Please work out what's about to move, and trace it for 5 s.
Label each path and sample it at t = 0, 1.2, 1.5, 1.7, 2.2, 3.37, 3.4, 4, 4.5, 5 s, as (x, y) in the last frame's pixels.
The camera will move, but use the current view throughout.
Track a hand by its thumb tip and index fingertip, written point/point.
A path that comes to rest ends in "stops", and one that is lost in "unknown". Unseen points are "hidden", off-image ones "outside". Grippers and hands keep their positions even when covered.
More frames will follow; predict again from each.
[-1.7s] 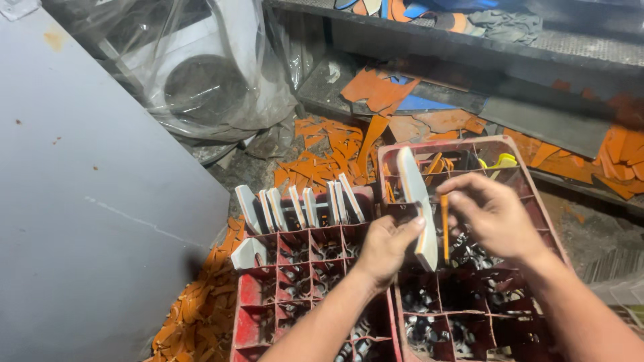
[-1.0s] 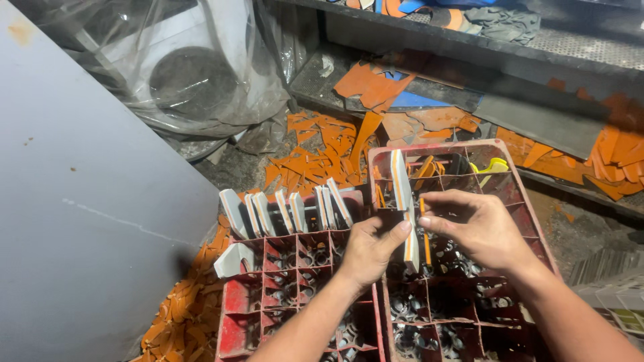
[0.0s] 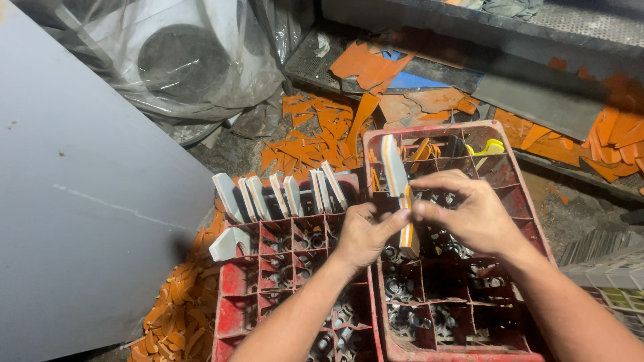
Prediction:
white layered knife-shaped blank: (399, 191) (391, 188) (404, 197) (415, 183) (428, 195) (423, 181) (425, 180) (426, 186) (399, 201) (387, 190)
curved orange handle piece: (411, 219) (406, 220) (414, 234) (415, 213) (441, 225) (421, 217) (422, 216) (427, 218) (415, 234) (402, 221)
left hand: (406, 215)/(408, 211) (401, 220)/(411, 208) (408, 234)/(415, 222) (415, 230)/(414, 217) (415, 251)/(425, 236) (432, 250)/(411, 218) (430, 248)/(410, 222) (430, 244)/(419, 249) (415, 230)/(422, 224) (402, 218)/(409, 208)
right hand: (414, 220)/(413, 180) (417, 248)/(408, 174) (423, 219)/(415, 206) (431, 205)/(434, 197) (441, 218)/(442, 210) (433, 205)/(428, 186) (434, 204)/(428, 186) (437, 197)/(429, 194) (416, 225)/(407, 183) (402, 263)/(398, 180)

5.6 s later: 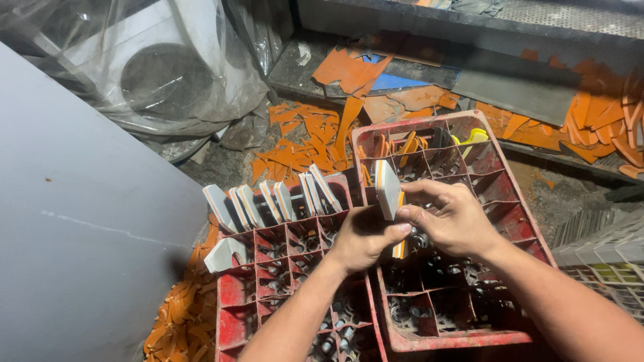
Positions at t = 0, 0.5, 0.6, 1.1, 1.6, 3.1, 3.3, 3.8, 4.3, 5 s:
white layered knife-shaped blank: (390, 203) (392, 201) (399, 205) (488, 249) (432, 185) (453, 142) (489, 166) (431, 170) (426, 170) (419, 179)
curved orange handle piece: (402, 226) (404, 224) (409, 233) (468, 288) (432, 213) hidden hidden (441, 204) (425, 208) (409, 212)
curved orange handle piece: hidden hidden hidden hidden hidden (411, 170) (428, 200) (393, 198) (392, 187) (394, 196)
left hand: (406, 232)/(409, 219) (407, 232)/(408, 217) (409, 241)/(415, 228) (442, 279)/(455, 272) (429, 241)/(433, 238) (411, 214)/(422, 211) (406, 233)/(423, 224) (389, 212)/(388, 199) (396, 210)/(386, 191) (398, 212)/(390, 193)
right hand: (403, 213)/(398, 193) (409, 212)/(397, 190) (429, 189)/(404, 194) (549, 180)/(479, 236) (429, 218)/(408, 190) (426, 161)/(419, 143) (450, 183)/(444, 165) (426, 192)/(415, 167) (415, 183)/(409, 161) (401, 192)/(398, 174)

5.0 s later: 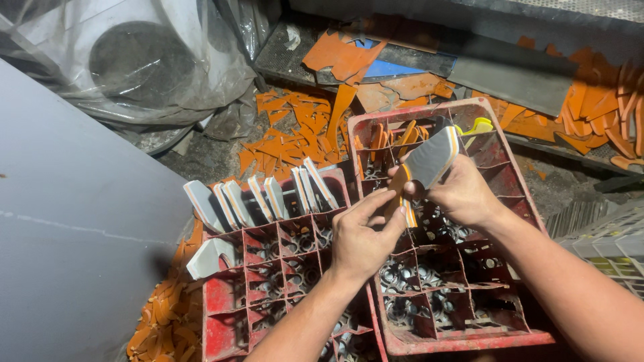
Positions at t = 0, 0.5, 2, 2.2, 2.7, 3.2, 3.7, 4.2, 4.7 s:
white layered knife-shaped blank: (425, 173) (421, 171) (419, 171) (414, 169) (422, 162) (416, 161) (443, 186) (421, 180) (450, 177)
curved orange handle piece: (414, 209) (413, 210) (412, 213) (410, 213) (410, 199) (403, 190) (430, 222) hidden hidden
curved orange handle piece: (397, 191) (399, 191) (400, 194) (398, 194) (402, 191) (392, 185) (422, 213) (406, 205) (420, 212)
left hand: (403, 210)/(393, 188) (402, 209)/(393, 188) (401, 209)/(393, 194) (399, 210)/(392, 195) (414, 226)/(400, 186) (381, 208)/(360, 157) (411, 234)/(405, 223) (414, 221)/(398, 223) (416, 227)/(413, 199)
right hand: (405, 187)/(401, 167) (403, 189)/(398, 170) (403, 185)/(401, 167) (399, 186)/(399, 168) (410, 177)/(414, 159) (413, 184)/(412, 161) (440, 200)/(418, 176) (407, 199)/(397, 182) (429, 202)/(408, 170)

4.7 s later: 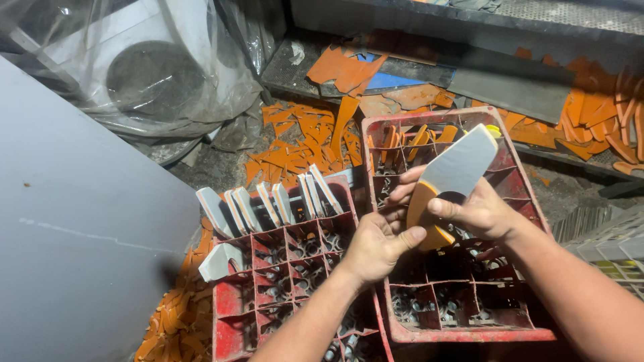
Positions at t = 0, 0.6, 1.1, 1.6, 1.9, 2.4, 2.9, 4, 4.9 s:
white layered knife-shaped blank: (451, 181) (451, 185) (465, 245) (417, 255) (421, 253) (437, 187) (437, 264) (410, 234) (439, 183)
curved orange handle piece: hidden hidden (461, 287) (425, 292) (429, 288) (438, 223) (440, 276) hidden hidden
curved orange handle piece: (424, 215) (427, 223) (442, 280) (414, 291) (417, 287) (422, 280) (427, 271) hidden (413, 216)
left hand: (420, 230)/(416, 203) (423, 239)/(433, 222) (415, 238)/(447, 246) (396, 241)/(426, 257) (398, 235)/(418, 240) (437, 241)/(440, 239) (415, 249)/(447, 291) (378, 209)/(434, 230) (397, 205)/(427, 225)
right hand: (431, 204)/(410, 175) (425, 202)/(405, 179) (502, 164)/(455, 230) (455, 228)/(409, 241) (449, 209)/(412, 233) (475, 133)/(422, 158) (491, 251)/(447, 240) (400, 216)/(411, 203) (415, 201)/(404, 184)

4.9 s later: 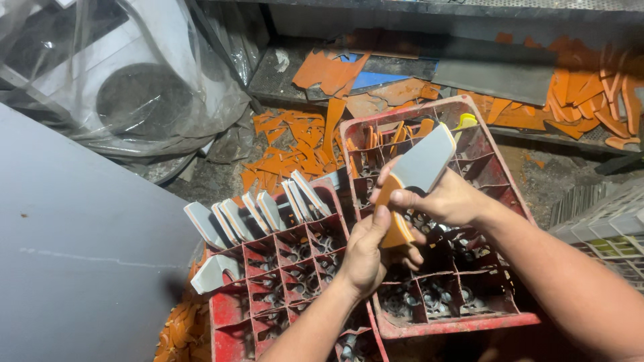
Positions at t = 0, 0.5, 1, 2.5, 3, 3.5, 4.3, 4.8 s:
white layered knife-shaped blank: (415, 179) (412, 194) (435, 193) hidden hidden hidden hidden hidden
curved orange handle piece: (392, 213) (393, 225) (409, 200) hidden hidden hidden hidden hidden
white layered knife-shaped blank: (212, 274) (212, 274) (212, 274) (212, 274) (212, 274) (191, 273) (409, 204) (407, 214)
left hand: (376, 204)/(409, 221) (368, 209)/(406, 215) (370, 209)/(404, 215) (451, 274)/(441, 274) (452, 290)/(446, 274) (452, 277)/(442, 271) (412, 233)/(421, 222) (413, 240)/(424, 224)
right hand: (390, 199)/(381, 183) (386, 215)/(381, 195) (418, 198)/(418, 174) (361, 194)/(366, 167) (239, 296)/(205, 246) (208, 281)/(187, 249) (422, 155)/(412, 148) (350, 167)/(337, 149)

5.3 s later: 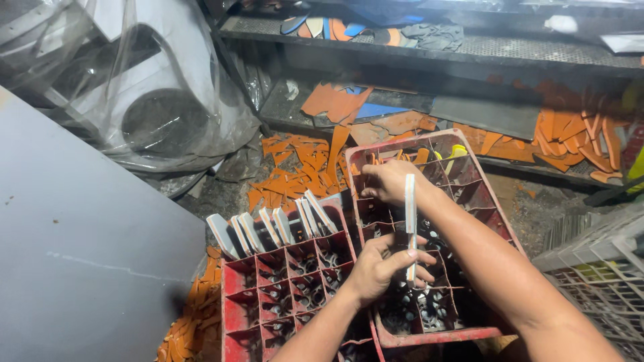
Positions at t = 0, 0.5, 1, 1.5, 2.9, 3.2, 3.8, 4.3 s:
white layered knife-shaped blank: (411, 227) (377, 201) (386, 194) (388, 197) (375, 195) (384, 199) (383, 205) (393, 191)
curved orange handle piece: hidden (429, 160) (408, 203) (402, 216) (393, 220) (401, 227) (399, 235) (399, 220)
left hand: (411, 251)/(423, 241) (389, 225)/(400, 210) (391, 216)/(397, 215) (396, 221)/(396, 226) (387, 218)/(397, 214) (392, 227)/(401, 215) (391, 233)/(402, 218) (400, 230)/(408, 227)
right hand: (359, 188)/(355, 173) (428, 132)/(425, 119) (403, 197)/(398, 176) (398, 208)/(395, 188) (397, 259)/(383, 186) (402, 223)/(391, 189) (401, 222)/(388, 217) (408, 203)/(408, 204)

